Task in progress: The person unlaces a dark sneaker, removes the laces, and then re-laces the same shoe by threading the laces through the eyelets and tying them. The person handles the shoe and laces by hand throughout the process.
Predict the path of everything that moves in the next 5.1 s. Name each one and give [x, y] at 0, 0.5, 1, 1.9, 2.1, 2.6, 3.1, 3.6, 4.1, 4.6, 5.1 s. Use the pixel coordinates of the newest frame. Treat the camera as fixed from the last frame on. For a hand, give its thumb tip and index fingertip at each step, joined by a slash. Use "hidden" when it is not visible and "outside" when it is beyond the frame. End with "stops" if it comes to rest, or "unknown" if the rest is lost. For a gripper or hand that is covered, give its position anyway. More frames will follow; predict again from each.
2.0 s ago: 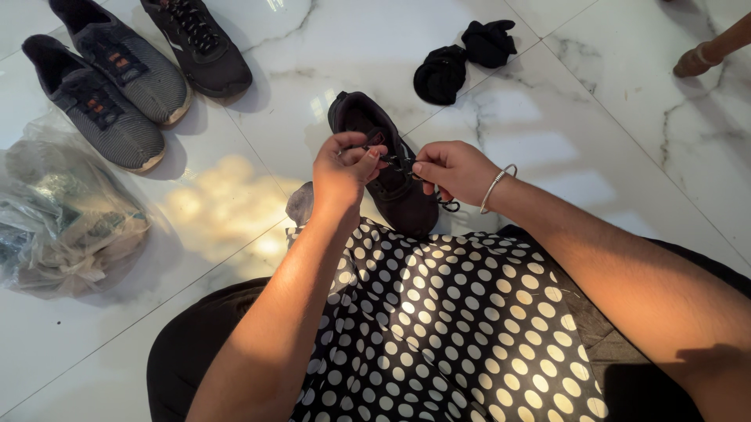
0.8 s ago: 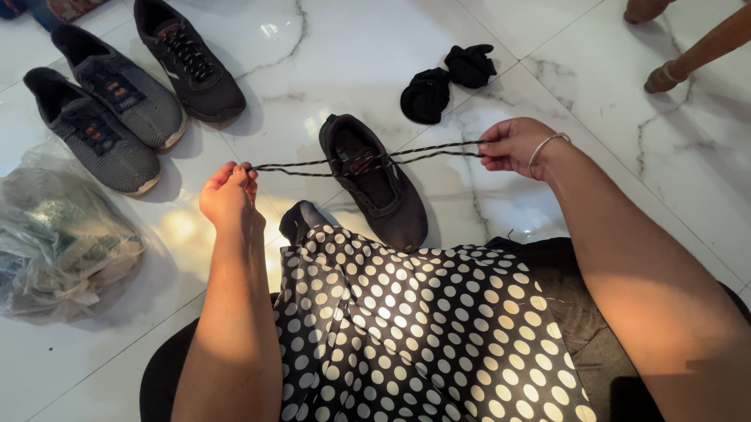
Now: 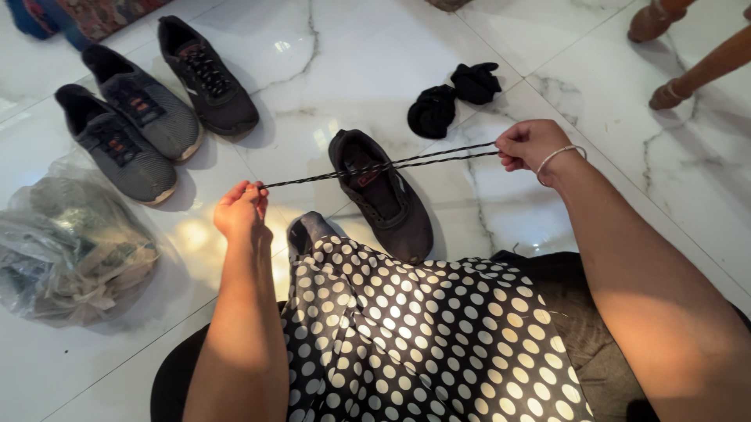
black speckled shoelace: [375, 168] [368, 184] [367, 187] [370, 188] [368, 188] [366, 187] [365, 185] [366, 187] [403, 224] [409, 210] [408, 209]
left hand: [255, 190]/[246, 184] [234, 201]/[229, 192] [224, 211]/[221, 208] [236, 214]/[232, 209] [230, 218]/[218, 212] [229, 215]/[213, 210] [229, 213]/[214, 208] [226, 212]/[211, 207] [337, 181]/[330, 162] [402, 194]/[396, 178] [399, 190]/[396, 175]
right hand: [499, 142]/[500, 146] [487, 157]/[483, 159] [479, 156]/[481, 165] [487, 156]/[488, 149] [488, 155]/[492, 146] [490, 154]/[496, 146] [491, 155]/[497, 147] [490, 161]/[496, 153] [495, 214]/[494, 198] [414, 203]/[408, 195] [409, 202]/[406, 185]

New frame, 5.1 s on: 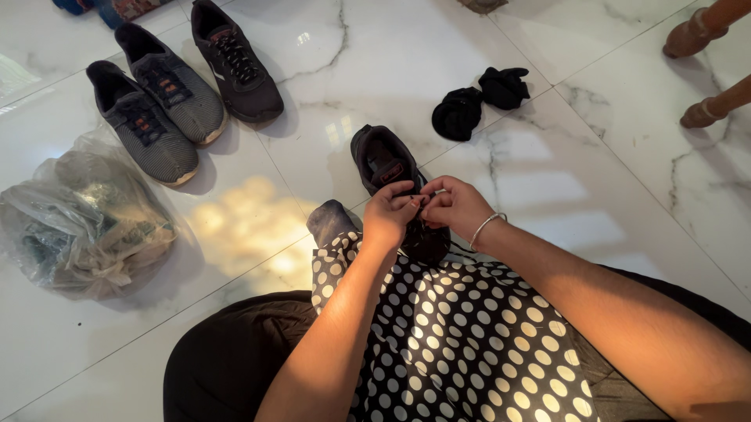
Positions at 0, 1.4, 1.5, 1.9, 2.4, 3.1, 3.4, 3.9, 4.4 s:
black speckled shoelace: [424, 220] [428, 197] [427, 195] [429, 194] [422, 207] [426, 211] [423, 202] [428, 204] [429, 203]
left hand: [415, 200]/[413, 185] [363, 170]/[357, 163] [359, 167]/[355, 161] [354, 168]/[352, 165] [397, 180]/[395, 177] [421, 186]/[421, 182] [401, 179]/[402, 174] [417, 186]/[424, 169] [415, 184]/[422, 175]
right hand: [425, 213]/[422, 195] [470, 155]/[469, 149] [480, 144]/[480, 137] [479, 144]/[479, 138] [431, 192]/[425, 188] [421, 199]/[428, 188] [433, 184]/[434, 181] [427, 192]/[436, 194] [432, 186]/[427, 174]

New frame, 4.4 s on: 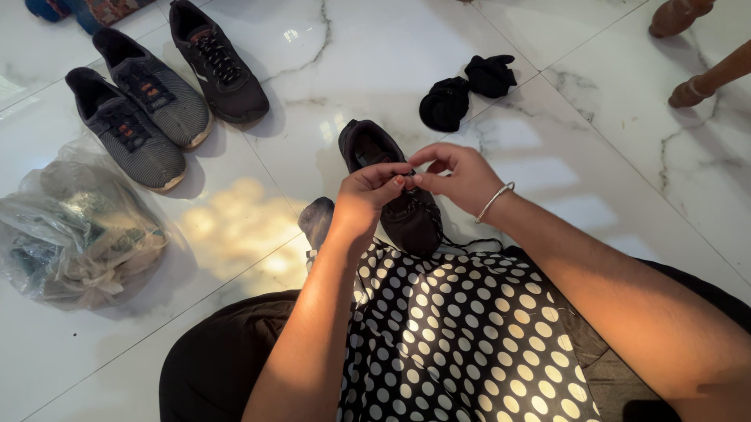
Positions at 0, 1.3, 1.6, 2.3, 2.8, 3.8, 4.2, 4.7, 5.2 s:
black speckled shoelace: [414, 197] [419, 219] [410, 216] [426, 214] stops
left hand: [400, 178]/[407, 168] [398, 193]/[398, 194] [403, 205]/[400, 208] [405, 207]/[407, 206] [405, 205]/[409, 204] [406, 201]/[406, 204] stops
right hand: [417, 180]/[412, 167] [427, 183]/[432, 183] [409, 207]/[421, 198] [423, 199]/[423, 198] [420, 199]/[419, 199] [419, 203]/[418, 196] [421, 198]/[419, 195] [409, 200]/[420, 198] [416, 194]/[424, 197]

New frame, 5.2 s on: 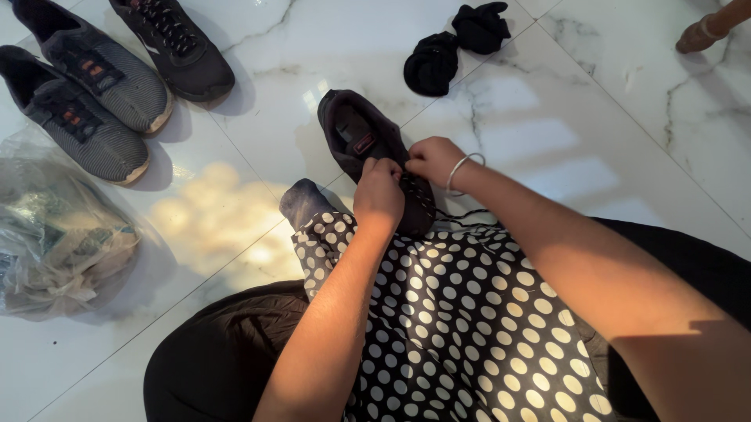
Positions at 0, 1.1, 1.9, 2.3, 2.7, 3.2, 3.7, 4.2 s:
black speckled shoelace: [415, 191] [418, 190] [411, 194] [419, 193] [422, 193] [419, 194] [425, 180] [428, 149]
right hand: [408, 167]/[417, 170] [406, 167]/[411, 175] [409, 179]/[413, 175] [434, 158]/[438, 162] [448, 136]/[452, 131] [419, 176]/[421, 171] [426, 159]/[428, 145] [453, 119]/[461, 119]

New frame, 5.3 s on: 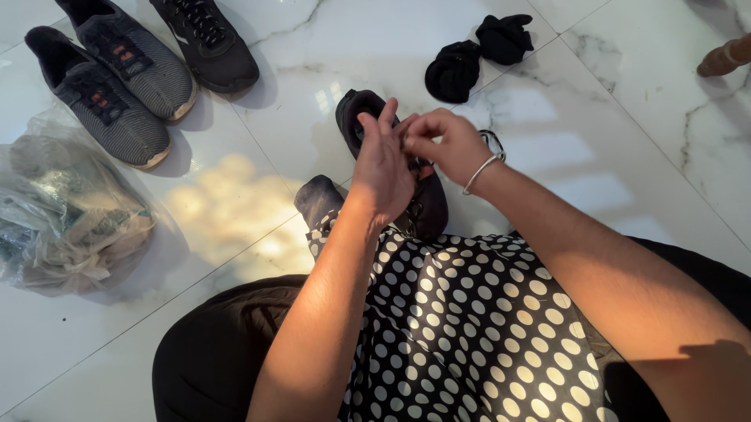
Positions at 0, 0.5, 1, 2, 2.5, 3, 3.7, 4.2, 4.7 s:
black speckled shoelace: [419, 188] [420, 178] [417, 198] [444, 158] [446, 154] [443, 156] [402, 195] [363, 183] [405, 160]
left hand: [360, 117]/[394, 106] [379, 188]/[395, 176] [390, 190]/[389, 181] [388, 189]/[391, 181] [386, 194]/[389, 155] [388, 195]/[386, 195] [351, 171]/[351, 178] [320, 158]/[324, 161] [393, 176]/[402, 183]
right hand: [405, 143]/[409, 140] [426, 146]/[420, 139] [410, 180]/[406, 175] [411, 182]/[401, 181] [404, 184]/[398, 181] [402, 193]/[401, 189] [399, 188]/[398, 183] [376, 198]/[378, 188] [415, 114]/[401, 117]

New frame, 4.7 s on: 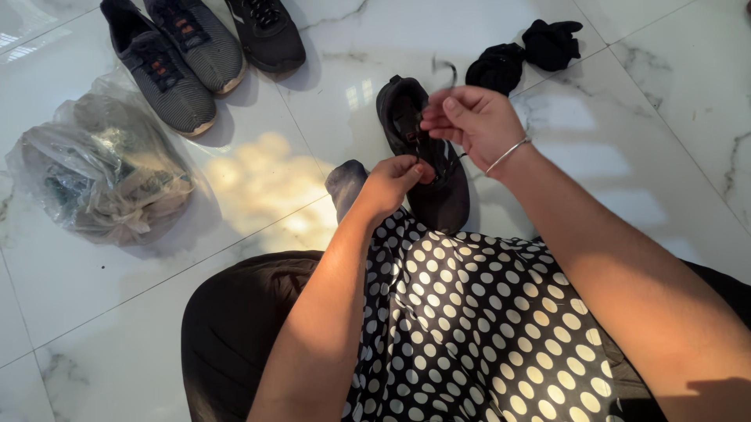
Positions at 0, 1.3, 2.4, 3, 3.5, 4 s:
black sneaker: [425, 156] [425, 156] [427, 139] [420, 149] [395, 158] [395, 158]
black speckled shoelace: [437, 147] [418, 133] [353, 121] [325, 146] [258, 149] [229, 141]
left hand: [422, 163]/[430, 171] [407, 119]/[424, 121] [303, 98]/[319, 93] [284, 129]/[297, 120] [241, 142]/[260, 128] [214, 131]/[234, 114]
right hand: [451, 102]/[437, 104] [425, 120]/[418, 76] [465, 177]/[485, 182] [364, 159]/[368, 150] [275, 165]/[280, 163] [237, 153]/[245, 154]

